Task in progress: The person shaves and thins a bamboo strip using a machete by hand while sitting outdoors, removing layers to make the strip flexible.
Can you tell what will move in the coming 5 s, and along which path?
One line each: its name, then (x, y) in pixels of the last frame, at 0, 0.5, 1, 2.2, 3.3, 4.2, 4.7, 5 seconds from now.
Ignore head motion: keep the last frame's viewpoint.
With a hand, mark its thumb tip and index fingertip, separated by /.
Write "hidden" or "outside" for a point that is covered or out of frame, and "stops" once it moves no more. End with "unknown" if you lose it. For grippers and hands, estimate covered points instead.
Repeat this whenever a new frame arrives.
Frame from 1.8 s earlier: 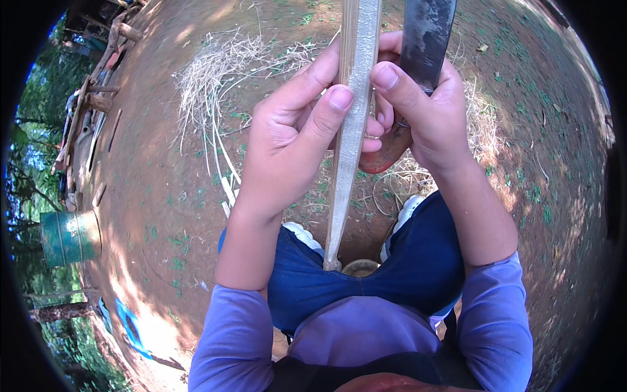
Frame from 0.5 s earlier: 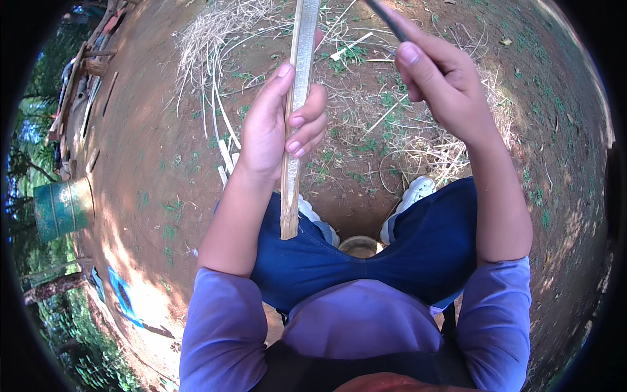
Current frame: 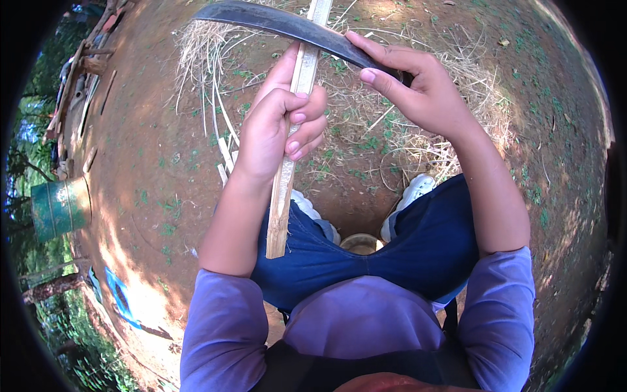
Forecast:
bamboo strip: (308, 59) (329, 51) (369, 64) (339, 54) (359, 47) (341, 30) (415, 11) (434, 21)
machete with reddish handle: (328, 41) (355, 23) (481, 31) (383, 13) (403, 2) (370, 12) (510, 56) (511, 45)
left hand: (299, 93)/(319, 38) (321, 103)/(326, 42) (343, 132)/(360, 67) (329, 106)/(334, 47) (340, 124)/(347, 65) (321, 79)/(343, 67) (347, 102)/(390, 100) (365, 117)/(402, 116)
right hand: (362, 80)/(345, 39) (375, 57)/(369, 24) (481, 11)/(471, 21) (394, 30)/(399, 24) (426, 16)/(428, 14) (396, 38)/(396, 22) (511, 43)/(503, 50) (510, 33)/(502, 42)

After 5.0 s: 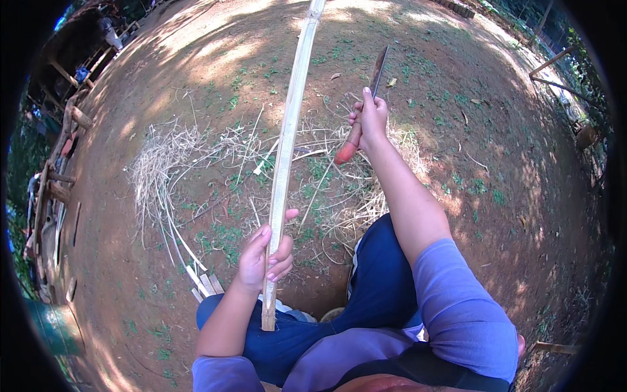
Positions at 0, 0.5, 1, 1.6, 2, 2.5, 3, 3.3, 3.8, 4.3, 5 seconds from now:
bamboo strip: (289, 132) (310, 118) (249, 139) (233, 149) (234, 154) (218, 171) (219, 184) (221, 190) (230, 187) (190, 189) (202, 178)
machete with reddish handle: (372, 96) (333, 88) (282, 135) (265, 147) (264, 153) (255, 165) (250, 175) (252, 181) (256, 187) (286, 148) (293, 128)
left hand: (266, 224)/(294, 211) (311, 230)/(318, 218) (264, 183)/(227, 162) (236, 135)/(221, 139) (208, 145)/(202, 149) (119, 74)/(109, 61) (103, 100)/(100, 92) (66, 106)/(62, 98) (236, 194)/(222, 182) (184, 183)/(199, 173) (195, 181)/(208, 174)
right hand: (366, 87)/(366, 98) (321, 95)/(326, 93) (265, 164)/(278, 143) (255, 181)/(267, 160) (254, 187)/(267, 166) (250, 199)/(261, 177) (250, 209)/(257, 185) (252, 212)/(257, 188) (252, 213)/(260, 194) (289, 134)/(284, 146) (298, 122)/(296, 131)

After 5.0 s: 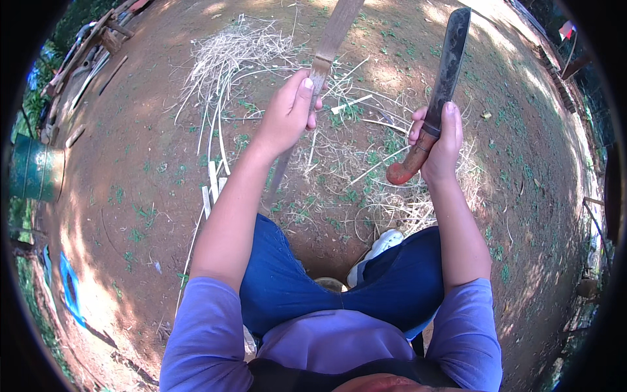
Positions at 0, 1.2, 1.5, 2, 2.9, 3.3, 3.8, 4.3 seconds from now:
bamboo strip: (315, 83) (268, 132) (275, 134) (283, 155) (262, 135) (271, 137) (266, 132) (272, 139)
machete with reddish handle: (439, 103) (336, 164) (327, 198) (307, 190) (291, 192) (303, 198) (294, 195) (299, 198)
left hand: (308, 82)/(322, 85) (218, 55)/(227, 69) (256, 75)/(259, 88) (253, 83)/(256, 94) (240, 82)/(243, 93) (243, 80)/(246, 92) stops
right hand: (449, 102)/(436, 106) (332, 176)/(332, 176) (325, 208)/(324, 209) (301, 206)/(305, 198) (286, 207)/(296, 183) (292, 210)/(301, 187) (292, 213)/(299, 192) (294, 213)/(299, 201)

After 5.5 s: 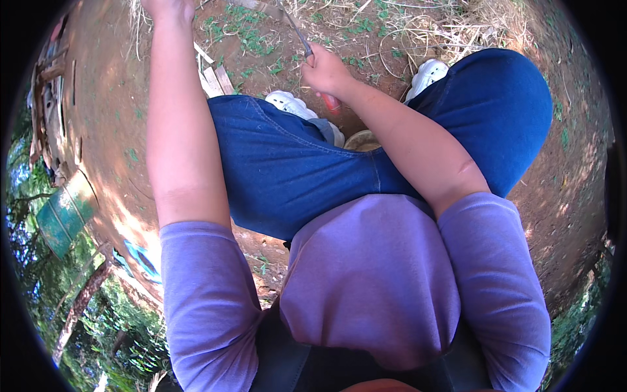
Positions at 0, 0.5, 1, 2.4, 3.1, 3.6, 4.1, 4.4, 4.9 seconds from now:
bamboo strip: (240, 2) (227, 8) (189, 6) (247, 9) (256, 12) (283, 18) (220, 7) (228, 6) (229, 6)
machete with reddish handle: (306, 47) (308, 52) (314, 47) (296, 44) (291, 41) (295, 40) (275, 37) (279, 38) (286, 41)
right hand: (307, 66)/(311, 59) (310, 69)/(314, 65) (313, 67)/(314, 61) (294, 67)/(299, 54) (288, 63)/(291, 54) (289, 62)/(290, 46) (275, 61)/(276, 37) (281, 63)/(281, 50) (287, 64)/(291, 57)

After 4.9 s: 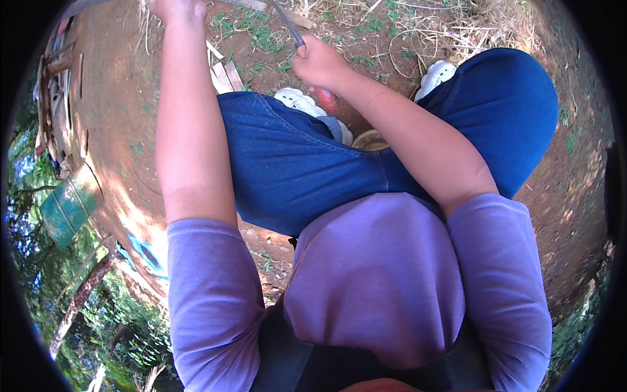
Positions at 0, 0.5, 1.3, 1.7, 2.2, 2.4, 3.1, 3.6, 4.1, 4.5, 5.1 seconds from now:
bamboo strip: (240, 2) outside outside outside (234, 2) outside (236, 6) outside (255, 5) (236, 5) (240, 3)
machete with reddish handle: (297, 38) (305, 41) (310, 43) (310, 47) (308, 48) (321, 49) (320, 51) (319, 50) (304, 43) (306, 45) (314, 44)
right hand: (297, 61)/(301, 54) (301, 63)/(305, 58) (310, 64)/(312, 58) (314, 68)/(317, 62) (313, 67)/(318, 62) (317, 70)/(323, 65) (326, 70)/(329, 66) (317, 70)/(322, 66) (303, 62)/(306, 59) (305, 66)/(306, 61) (308, 65)/(311, 62)

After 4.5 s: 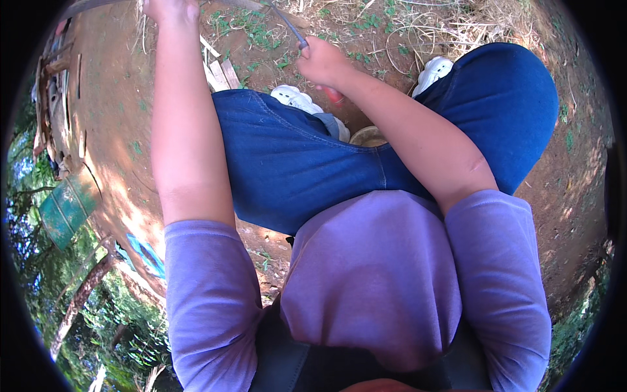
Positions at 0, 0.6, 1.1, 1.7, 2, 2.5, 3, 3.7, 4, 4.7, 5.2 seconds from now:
bamboo strip: (230, 2) outside (237, 1) outside outside (234, 0) (253, 0) outside outside outside hidden
machete with reddish handle: (301, 40) (308, 40) (319, 45) (318, 46) (317, 44) (330, 49) (330, 47) (302, 34) (296, 29) (327, 35) (297, 23)
right hand: (299, 61)/(301, 56) (302, 60)/(306, 58) (310, 62)/(313, 58) (314, 63)/(319, 60) (319, 65)/(322, 61) (325, 68)/(328, 65) (332, 67)/(335, 69) (304, 55)/(310, 53) (293, 52)/(299, 49) (321, 55)/(318, 32) (293, 47)/(288, 22)

